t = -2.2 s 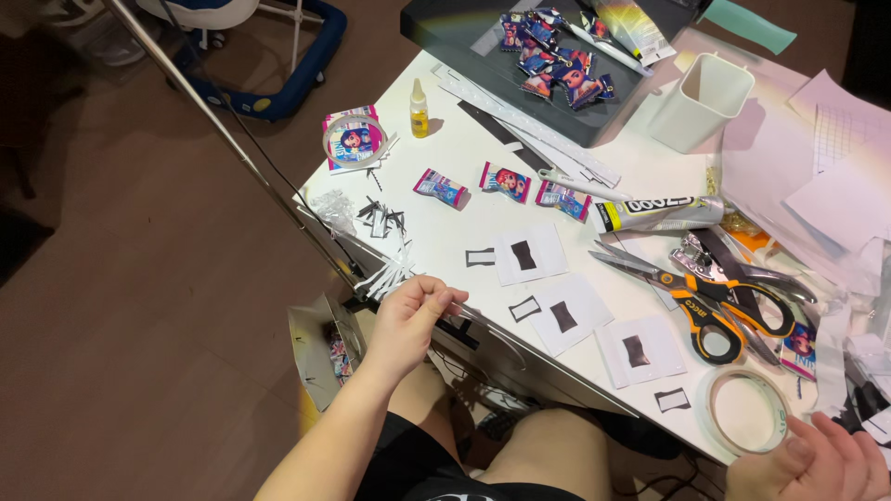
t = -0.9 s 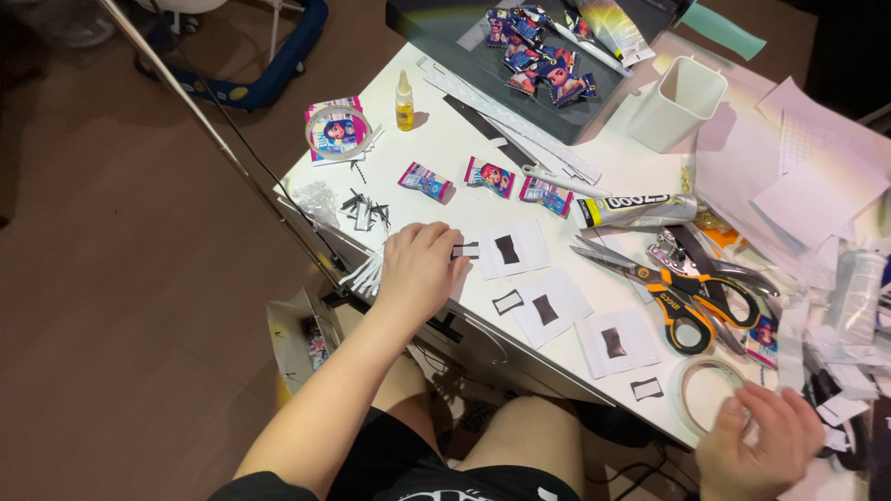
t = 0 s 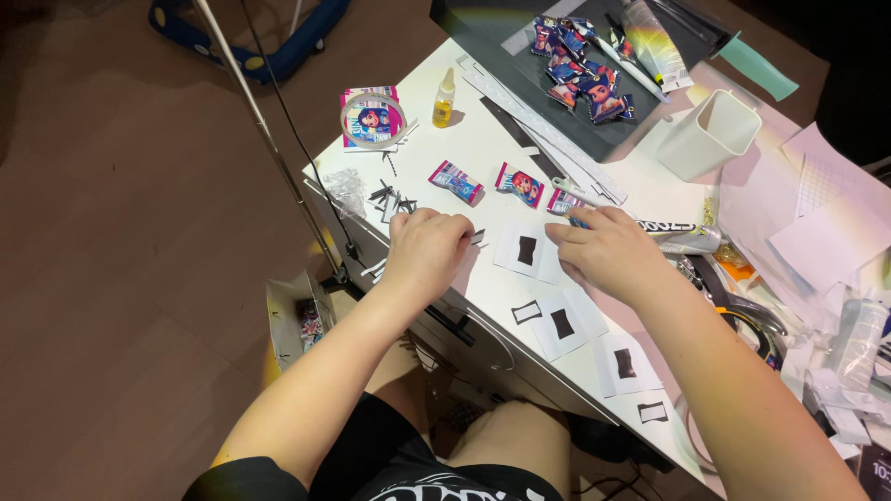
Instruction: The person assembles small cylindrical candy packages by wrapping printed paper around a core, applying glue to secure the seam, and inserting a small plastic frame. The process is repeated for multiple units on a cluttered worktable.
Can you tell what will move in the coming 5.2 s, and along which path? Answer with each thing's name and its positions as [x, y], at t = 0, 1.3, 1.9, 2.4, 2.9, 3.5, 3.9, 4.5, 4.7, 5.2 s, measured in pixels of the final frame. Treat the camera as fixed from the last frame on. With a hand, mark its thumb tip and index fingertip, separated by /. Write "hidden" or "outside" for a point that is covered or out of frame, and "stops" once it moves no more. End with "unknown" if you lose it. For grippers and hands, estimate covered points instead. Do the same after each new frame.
printed paper candy wrapper: [530, 250] [526, 243] [525, 242] [524, 241] [528, 256] [551, 270] [557, 288] [550, 304] [547, 306] [531, 303]
left hand: [465, 242]/[467, 237] [528, 297]/[523, 268] [536, 299]/[526, 265] [537, 295]/[523, 266] [506, 265]/[506, 257] [513, 277]/[515, 271] [519, 282]/[523, 279] [506, 302]/[504, 311] [503, 306]/[485, 256] [498, 323]/[472, 259]
right hand: [562, 254]/[567, 253] [540, 240]/[531, 232] [539, 240]/[520, 240] [536, 244]/[516, 242] [536, 263]/[549, 236] [544, 278]/[606, 228] [551, 298]/[620, 252] [567, 322]/[614, 272] [561, 321]/[610, 275] [527, 332]/[583, 303]

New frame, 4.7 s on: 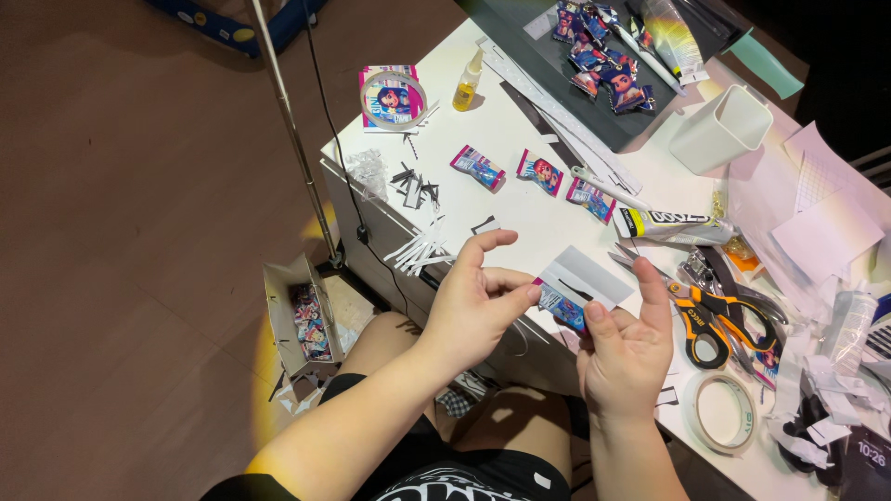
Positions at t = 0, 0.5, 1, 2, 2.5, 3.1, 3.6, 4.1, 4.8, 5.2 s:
printed paper candy wrapper: [578, 291] [567, 287] [555, 286] [537, 297] [476, 259] [528, 332] [537, 348] [540, 351] [547, 354] [535, 354]
left hand: [536, 291]/[515, 241] [536, 307]/[511, 242] [543, 326]/[539, 281] [527, 332]/[520, 280] [443, 267]/[400, 209] [505, 320]/[502, 296] [515, 356]/[526, 320] [524, 369]/[534, 326] [531, 371]/[540, 329] [535, 381]/[518, 287]
right hand: [592, 306]/[639, 262] [560, 316]/[619, 289] [559, 326]/[618, 303] [550, 325]/[601, 307] [607, 336]/[593, 326] [556, 343]/[572, 330] [571, 364]/[572, 348] [561, 364]/[574, 340] [555, 362]/[573, 340] [550, 371]/[601, 311]

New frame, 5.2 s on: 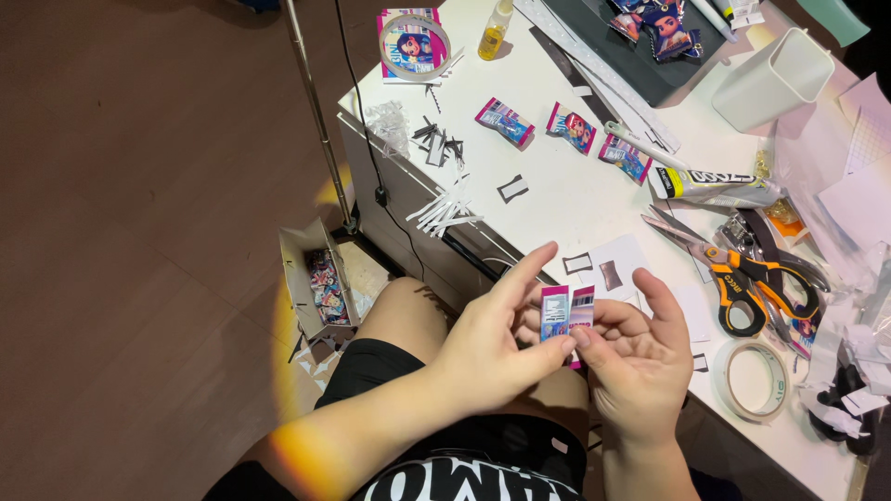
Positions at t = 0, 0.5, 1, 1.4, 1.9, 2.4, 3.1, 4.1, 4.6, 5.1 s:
printed paper candy wrapper: [567, 317] [561, 336] [556, 341] [554, 353] [568, 338] [557, 333] [557, 311] [556, 321] [555, 337] [561, 343]
left hand: [569, 344]/[551, 247] [581, 325]/[582, 306] [576, 325]/[574, 324] [571, 320]/[566, 327] [549, 323]/[547, 313] [532, 316]/[531, 303] [527, 314]/[527, 301] [532, 298]/[541, 287] [531, 319]/[531, 308] [535, 314]/[536, 313]
right hand: [581, 335]/[638, 274] [573, 346]/[639, 290] [569, 346]/[622, 287] [566, 352]/[604, 284] [564, 335]/[614, 273] [593, 340]/[649, 271] [591, 326]/[605, 320] [537, 345]/[580, 355] [528, 359]/[567, 345] [535, 359]/[577, 361]

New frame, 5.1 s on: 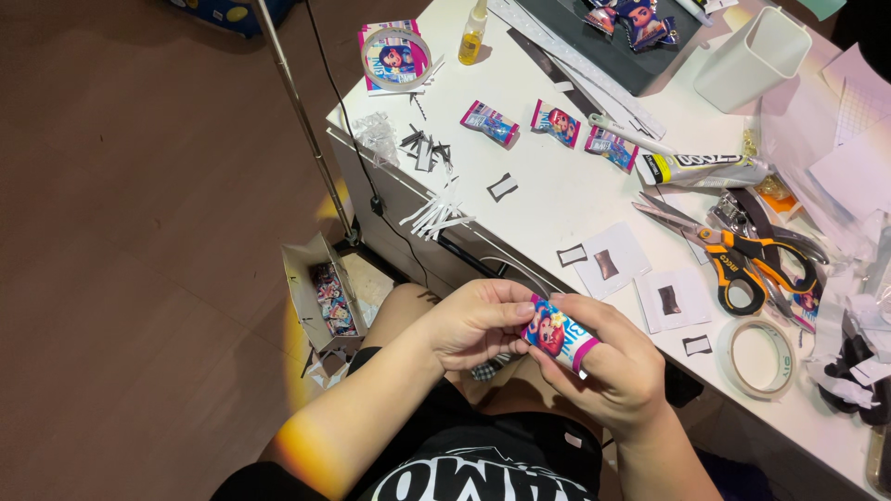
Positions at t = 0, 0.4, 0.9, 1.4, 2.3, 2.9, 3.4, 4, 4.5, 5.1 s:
printed paper candy wrapper: [558, 335] [558, 339] [568, 343] [587, 347] [585, 329] [562, 355] [566, 357] [583, 375] [569, 370] [584, 360]
left hand: [532, 310]/[533, 309] [539, 313]/[541, 313] [540, 322]/[543, 313] [550, 329]/[553, 331] [549, 326]/[553, 314] [541, 332]/[546, 331] [540, 333]/[546, 326] [547, 361]/[551, 350] [543, 339]/[535, 344] [550, 354]/[548, 357]
right hand: [532, 352]/[574, 352] [533, 355]/[570, 361] [542, 355]/[577, 361] [561, 357]/[566, 329] [563, 335]/[572, 325] [553, 372]/[621, 318] [541, 371]/[624, 338] [561, 398]/[653, 355] [547, 391]/[631, 345] [562, 381]/[660, 350]

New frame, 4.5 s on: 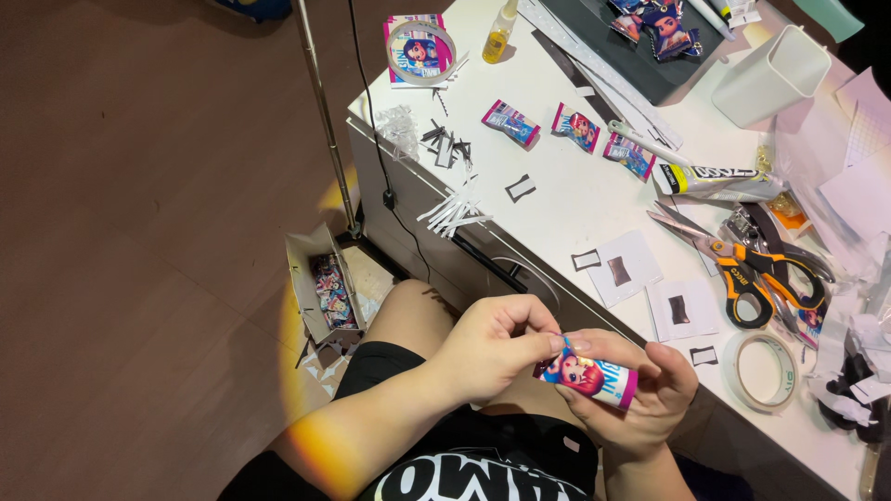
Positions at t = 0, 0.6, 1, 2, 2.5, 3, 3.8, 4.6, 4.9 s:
printed paper candy wrapper: [588, 373] [602, 364] [609, 366] [599, 371] [602, 363] [575, 384] [566, 378] [580, 382] [589, 424]
left hand: [561, 341]/[553, 346] [568, 356]/[564, 359] [572, 352]/[567, 351] [573, 331]/[569, 334] [559, 360]/[557, 365] [547, 368]/[547, 376] [550, 335]/[562, 335] [562, 363]/[563, 355] [563, 389]/[563, 382]
right hand: [563, 392]/[654, 351] [577, 383]/[683, 357] [579, 385]/[687, 334] [573, 388]/[678, 352] [571, 383]/[689, 346] [568, 394]/[656, 387] [555, 384]/[641, 372] [571, 373]/[571, 357] [587, 403]/[585, 385]

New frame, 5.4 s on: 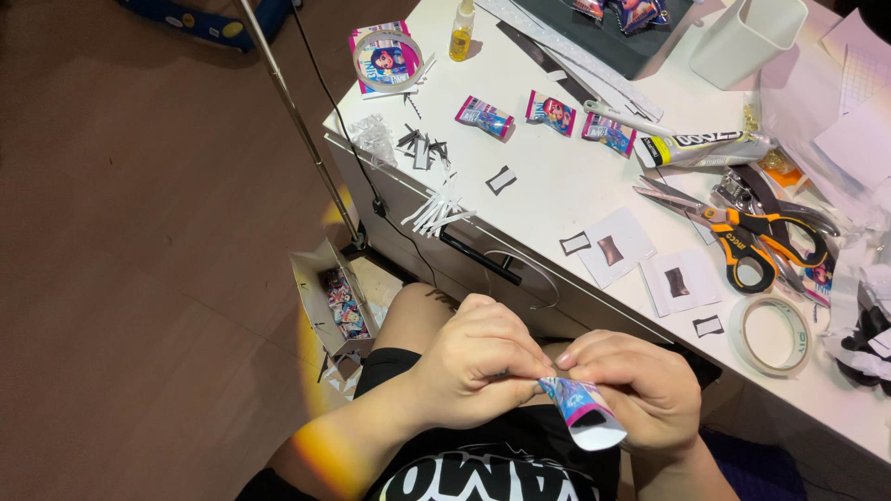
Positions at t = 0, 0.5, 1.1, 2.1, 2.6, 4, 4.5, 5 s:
printed paper candy wrapper: [581, 411] [569, 305] [570, 329] [484, 247] [482, 198] [501, 188] stops
small black plastic frame: [500, 180] [500, 180] [500, 180] [500, 180] hidden [540, 282] stops
left hand: [549, 381]/[546, 377] [538, 325]/[545, 317] [540, 323]/[538, 321] [467, 257]/[456, 230] [469, 207]/[450, 185] [525, 294]/[529, 292] [524, 303]/[526, 303] [524, 306]/[533, 306]
right hand: [586, 393]/[571, 379] [561, 334]/[565, 326] [548, 358]/[553, 309] [530, 215]/[527, 190] [506, 237]/[502, 227] [540, 296]/[543, 288] [550, 301]/[546, 295] [549, 300]/[549, 301]

